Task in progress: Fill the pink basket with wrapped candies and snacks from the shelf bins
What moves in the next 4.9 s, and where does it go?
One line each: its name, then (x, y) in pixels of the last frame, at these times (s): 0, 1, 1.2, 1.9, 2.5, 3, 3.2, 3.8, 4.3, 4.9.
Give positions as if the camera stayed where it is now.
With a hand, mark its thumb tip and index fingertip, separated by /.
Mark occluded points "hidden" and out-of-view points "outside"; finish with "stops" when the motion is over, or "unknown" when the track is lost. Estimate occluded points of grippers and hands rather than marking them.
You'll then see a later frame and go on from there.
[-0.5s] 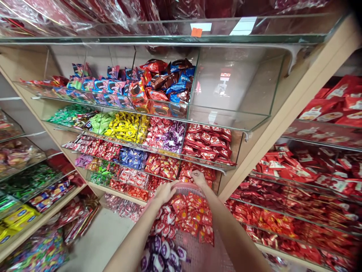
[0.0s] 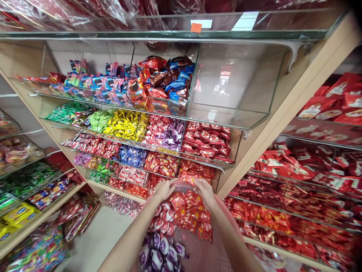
red-orange wrapped candy: (192, 182) (186, 206) (187, 205) hidden hidden hidden hidden hidden hidden hidden
red-orange wrapped candy: hidden hidden hidden hidden (190, 174) (190, 187) (189, 193) hidden hidden hidden
right hand: (196, 180)/(195, 182) (185, 205)/(186, 204) (187, 205)/(187, 203) (186, 177)/(189, 179) (189, 173)/(191, 176) (195, 187)/(196, 189) (193, 190)/(195, 192) (201, 177)/(202, 181) (188, 188)/(185, 185) (188, 195)/(187, 196)

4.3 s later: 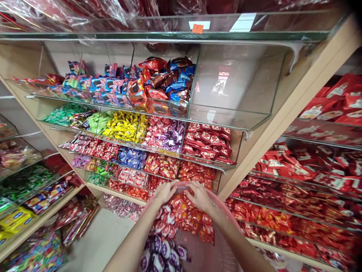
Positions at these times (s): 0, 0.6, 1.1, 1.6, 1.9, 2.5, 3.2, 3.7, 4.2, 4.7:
right hand: (189, 191)/(186, 187) (189, 197)/(188, 198) (199, 180)/(200, 182) (197, 180)/(201, 183) (197, 179)/(201, 182) (208, 190)/(206, 190) (207, 225)/(202, 225) (204, 219)/(198, 217) (205, 180)/(201, 178) (203, 179)/(200, 175)

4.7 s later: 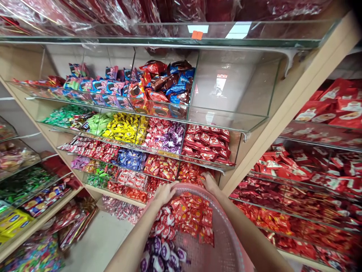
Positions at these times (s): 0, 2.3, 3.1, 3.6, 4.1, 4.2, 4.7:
right hand: (203, 180)/(200, 176) (204, 198)/(205, 200) (204, 198)/(205, 198) (183, 194)/(179, 192) (184, 192)/(180, 192) (184, 191)/(181, 191) (184, 196)/(182, 196)

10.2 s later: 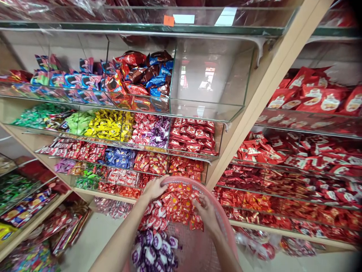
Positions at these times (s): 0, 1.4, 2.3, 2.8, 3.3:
pink plastic basket: (180, 228) (181, 228) (174, 239) (133, 245) (110, 235)
left hand: (168, 185)/(168, 175) (167, 186)/(168, 175) (155, 192)/(154, 181) (97, 208)/(97, 202) (80, 203)/(81, 199)

